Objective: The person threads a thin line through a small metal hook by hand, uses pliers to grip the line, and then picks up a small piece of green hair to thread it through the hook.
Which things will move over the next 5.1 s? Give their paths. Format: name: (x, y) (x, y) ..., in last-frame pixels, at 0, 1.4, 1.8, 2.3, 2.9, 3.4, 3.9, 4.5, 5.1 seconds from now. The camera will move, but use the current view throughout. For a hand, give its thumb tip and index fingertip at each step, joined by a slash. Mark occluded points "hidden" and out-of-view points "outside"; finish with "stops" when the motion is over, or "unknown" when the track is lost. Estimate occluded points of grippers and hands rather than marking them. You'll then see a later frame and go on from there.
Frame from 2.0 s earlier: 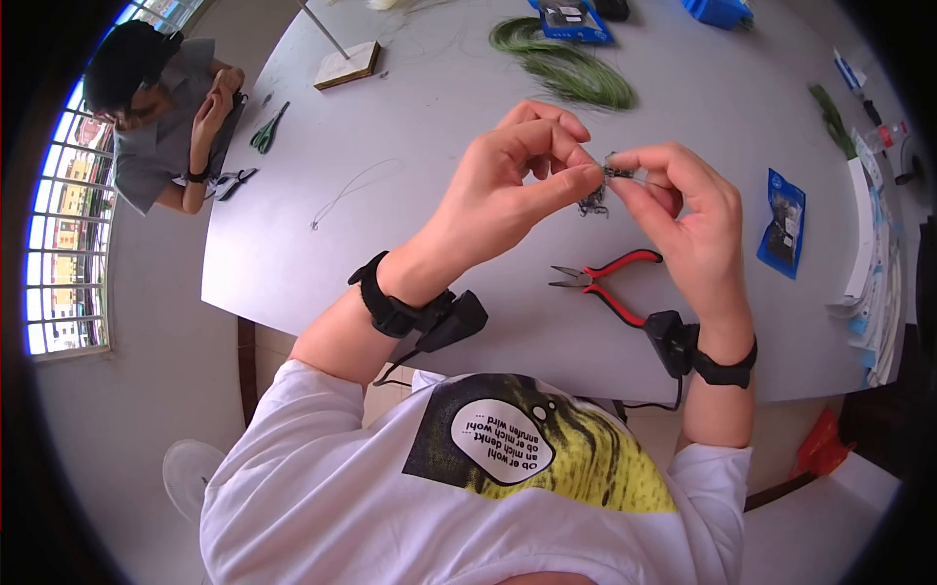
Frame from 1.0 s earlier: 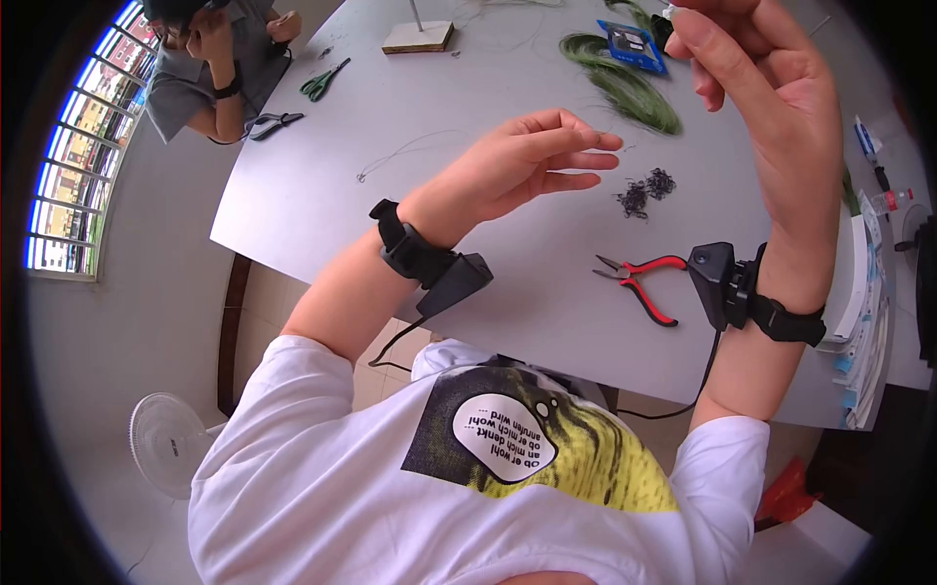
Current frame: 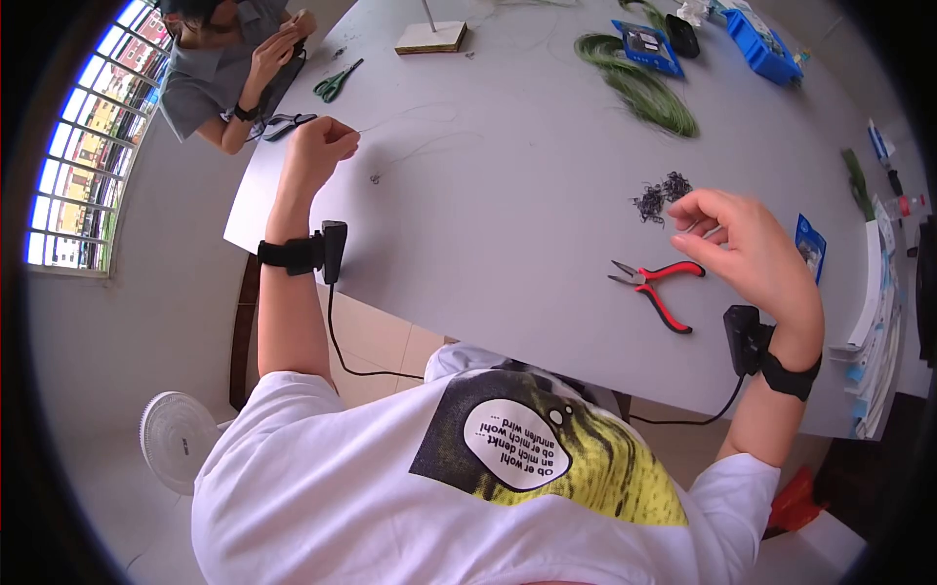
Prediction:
left hand: (355, 133)/(352, 137) (601, 259)/(620, 242) (697, 123)/(691, 125) (667, 118)/(655, 122) (580, 147)/(585, 140) (189, 226)/(206, 211) (142, 239)/(162, 227) (404, 182)/(432, 158) (287, 190)/(315, 168)
right hand: (683, 239)/(686, 216) (584, 432)/(587, 416) (617, 414)/(613, 401) (634, 433)/(626, 422) (710, 497)/(708, 484) unknown

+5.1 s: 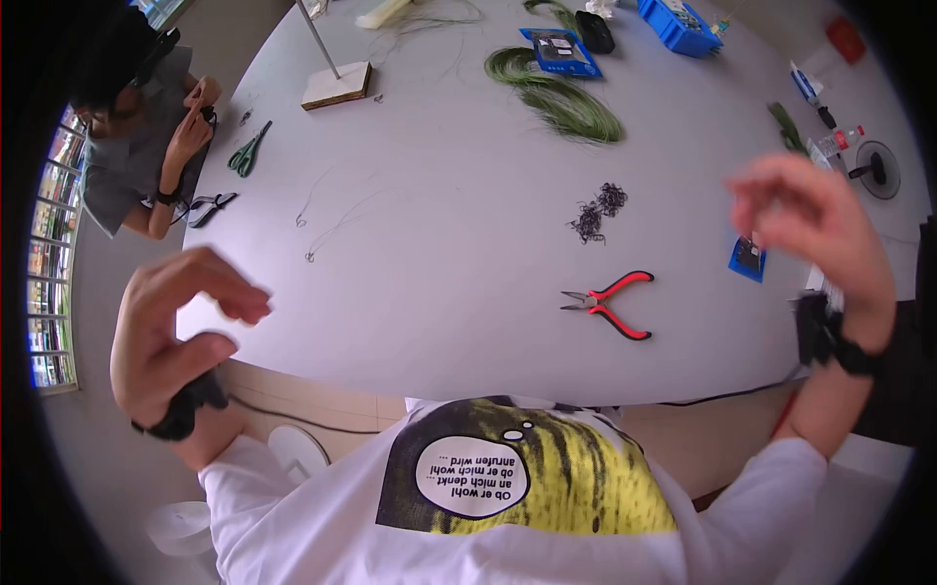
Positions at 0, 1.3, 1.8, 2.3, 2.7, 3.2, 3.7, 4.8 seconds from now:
thin green line strand: hidden (592, 133) (616, 135) (594, 122) (604, 137) (607, 146) (619, 159) (617, 157)
left hand: (234, 348)/(250, 302) (605, 113)/(600, 123) (607, 141)/(594, 143) (570, 118)/(566, 118) (581, 138)/(579, 133) (521, 142)/(511, 141) (609, 167)/(602, 153) (608, 158)/(592, 159)
right hand: (763, 231)/(732, 187) (617, 174)/(609, 163) (658, 165)/(657, 137) (756, 155)/(759, 95) (674, 171)/(663, 108) (685, 153)/(684, 165) (630, 157)/(629, 169) (625, 165)/(632, 163)

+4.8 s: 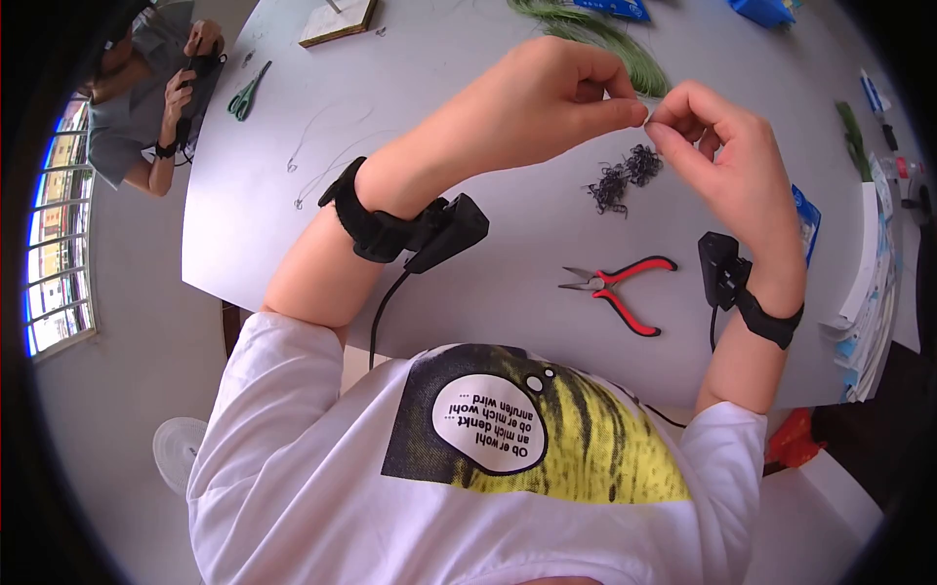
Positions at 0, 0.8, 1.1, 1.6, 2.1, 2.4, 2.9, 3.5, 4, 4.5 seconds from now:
thin green line strand: (647, 118) (631, 97) (607, 135) (608, 132) (608, 130) (608, 131) (607, 130) (606, 119) (610, 120) (611, 112)
left hand: (634, 118)/(615, 116) (616, 102)/(598, 107) (608, 122)/(593, 140) (607, 123)/(600, 137) (602, 121)/(597, 135) (603, 123)/(597, 137) (605, 122)/(596, 136) (604, 116)/(593, 133) (607, 112)/(606, 133) (604, 101)/(593, 121)
right hand: (656, 131)/(667, 130) (647, 163)/(649, 150) (649, 166)/(654, 153) (649, 171)/(648, 164) (641, 152)/(640, 145) (640, 154)/(635, 145) (648, 153)/(648, 149) (621, 149)/(622, 141) (623, 121)/(629, 125) (627, 114)/(635, 111)

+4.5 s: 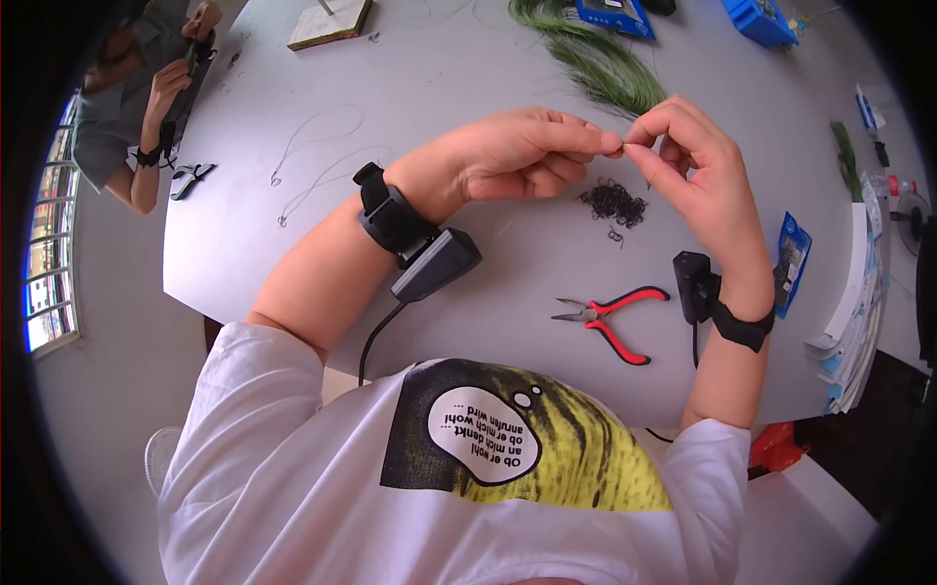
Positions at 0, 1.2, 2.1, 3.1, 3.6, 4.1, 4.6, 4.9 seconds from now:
thin green line strand: (619, 145) (627, 129) (648, 116) (637, 130) (640, 136) (657, 141) (681, 175) (706, 175)
small metal hook: (624, 143) (633, 137) (667, 119) (636, 128) (643, 135) (658, 137) (686, 174) (708, 172)
left hand: (613, 132)/(599, 153) (616, 122)/(611, 130) (621, 109)/(615, 119) (626, 124)/(621, 129) (629, 127)/(627, 139) (644, 126)/(644, 139) (675, 174)/(658, 174) (702, 172)/(679, 173)
right hand: (636, 149)/(645, 145) (639, 139)/(642, 145) (671, 127)/(674, 133) (665, 143)/(672, 141) (657, 144)/(669, 134) (669, 158)/(686, 139) (700, 191)/(719, 190) (723, 191)/(742, 178)

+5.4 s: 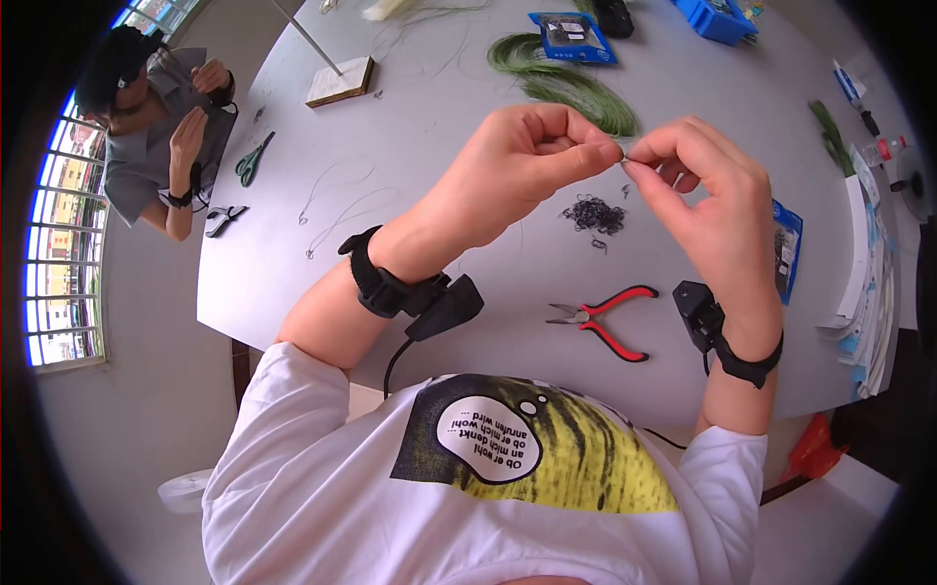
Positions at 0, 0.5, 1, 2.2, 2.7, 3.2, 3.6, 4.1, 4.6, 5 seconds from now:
thin green line strand: (621, 155) (620, 158) (521, 211) (634, 162) (632, 172) (641, 180) (636, 163) (632, 162) stops
small metal hook: (624, 156) (623, 158) (601, 105) (614, 154) (620, 166) (621, 168) (621, 155) stops
left hand: (607, 151)/(605, 158) (612, 157)/(604, 160) (585, 107)/(588, 115) (595, 155)/(586, 157) (601, 166)/(594, 167) (604, 170)/(596, 169) (604, 159)/(599, 159) (605, 159)/(603, 156) unknown
right hand: (639, 167)/(650, 156) (638, 167)/(650, 164) (548, 229)/(534, 183) (673, 141)/(677, 109) (667, 160)/(661, 131) (666, 136)/(669, 142) (650, 142)/(659, 147) (648, 153)/(662, 161) (646, 160)/(659, 163) (631, 167)/(645, 138)

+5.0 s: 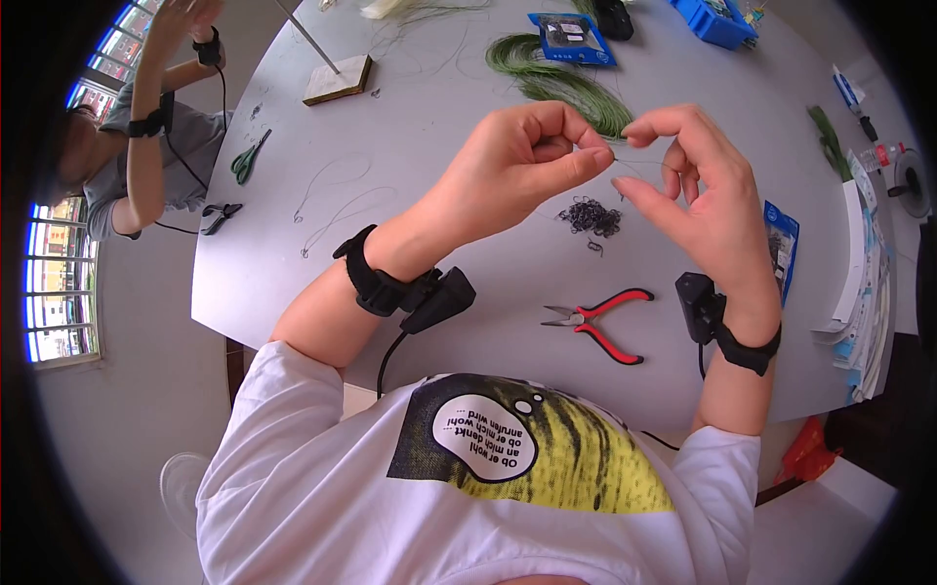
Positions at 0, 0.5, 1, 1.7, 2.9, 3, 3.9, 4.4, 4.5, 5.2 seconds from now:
thin green line strand: (624, 164) (620, 168) (597, 139) (629, 143) (595, 155) (595, 157) (594, 149) (588, 147) (588, 146) (598, 158)
small metal hook: (613, 156) (619, 167) (598, 128) (600, 137) (594, 133) (592, 133) (598, 135) (591, 132) (592, 136) (597, 157)
left hand: (598, 158)/(592, 160) (606, 170)/(594, 168) (585, 130)/(584, 137) (593, 139)/(581, 142) (580, 137)/(567, 133) (576, 136)/(564, 131) (579, 143)/(569, 141) (574, 131)/(564, 128) unknown
right hand: (629, 170)/(644, 141) (636, 175)/(647, 169) (616, 232)/(616, 199) (659, 185)/(660, 170) (607, 177)/(621, 183) (610, 180)/(625, 185) (601, 172)/(610, 170) (602, 170)/(610, 163) (608, 170)/(609, 160) (623, 165)/(622, 156)

